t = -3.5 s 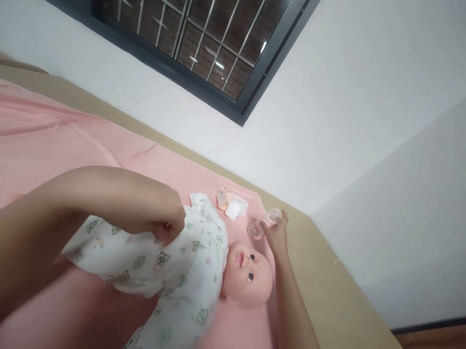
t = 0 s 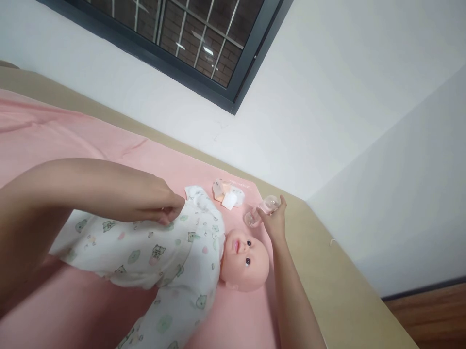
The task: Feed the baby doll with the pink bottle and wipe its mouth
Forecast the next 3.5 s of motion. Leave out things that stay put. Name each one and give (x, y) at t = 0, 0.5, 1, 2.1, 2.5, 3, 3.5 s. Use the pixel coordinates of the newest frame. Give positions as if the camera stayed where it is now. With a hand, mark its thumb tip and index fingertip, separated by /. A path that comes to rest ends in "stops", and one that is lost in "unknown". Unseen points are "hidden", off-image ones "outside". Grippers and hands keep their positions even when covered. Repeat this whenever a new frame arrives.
pink baby bottle: (256, 215) (260, 206) (261, 200) (222, 196) (186, 159) (171, 163) hidden
clear bottle cap: (271, 204) (279, 196) (283, 187) (269, 193) (283, 198) (266, 207) (254, 214)
right hand: (258, 208)/(281, 195) (263, 201)/(290, 187) (263, 197)/(297, 174) (247, 206)/(287, 172) (268, 198)/(287, 190) unknown

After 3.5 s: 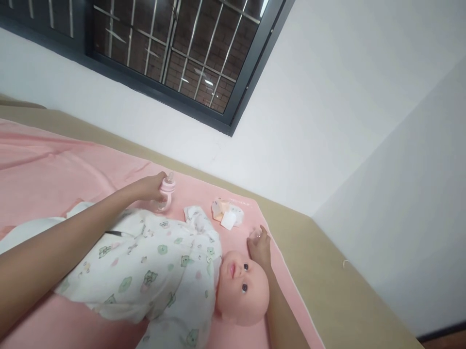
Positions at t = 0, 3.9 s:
right hand: (250, 239)/(261, 226) (242, 324)/(247, 305)

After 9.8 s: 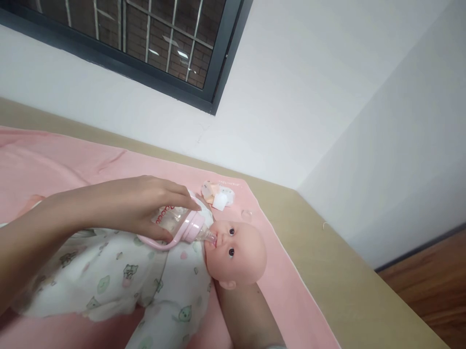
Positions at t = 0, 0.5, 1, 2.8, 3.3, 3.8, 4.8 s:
pink baby bottle: (182, 223) (182, 223) (171, 174) (149, 185) stops
baby doll in printed onesie: hidden hidden (141, 263) (174, 281) hidden hidden (156, 274)
left hand: (168, 228)/(202, 217) (170, 227)/(200, 215) (169, 184)/(183, 158) (251, 221)/(243, 232) unknown

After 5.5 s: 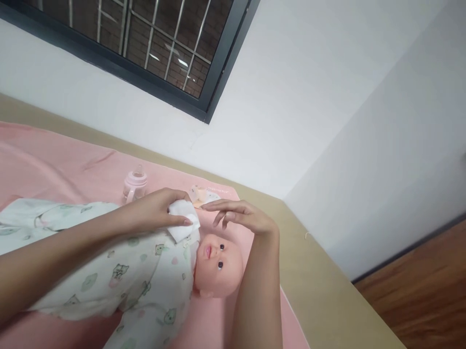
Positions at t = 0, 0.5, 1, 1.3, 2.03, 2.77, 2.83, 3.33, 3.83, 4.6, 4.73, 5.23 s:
white wipe: (183, 220) (198, 247) (200, 253) (199, 248) (202, 244) (207, 249) (208, 251) (208, 251) (203, 242) (202, 245) (203, 243) (204, 242)
left hand: (195, 222)/(192, 215) (201, 247)/(202, 252) (199, 252)/(199, 256) (196, 246)/(200, 252) (199, 241)/(203, 248) (207, 242)/(215, 250) (206, 244)/(214, 252) (204, 242)/(210, 251) (201, 237)/(208, 244) (195, 244)/(204, 251) (196, 241)/(203, 248) (199, 237)/(203, 247)
right hand: (226, 216)/(207, 210) (222, 215)/(215, 214) stops

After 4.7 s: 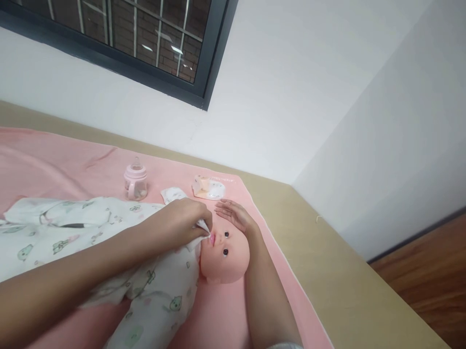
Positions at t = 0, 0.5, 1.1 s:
white wipe: (202, 231) (204, 230) (210, 241)
left hand: (198, 230)/(206, 237) (202, 226)/(207, 235) (208, 233)/(214, 243)

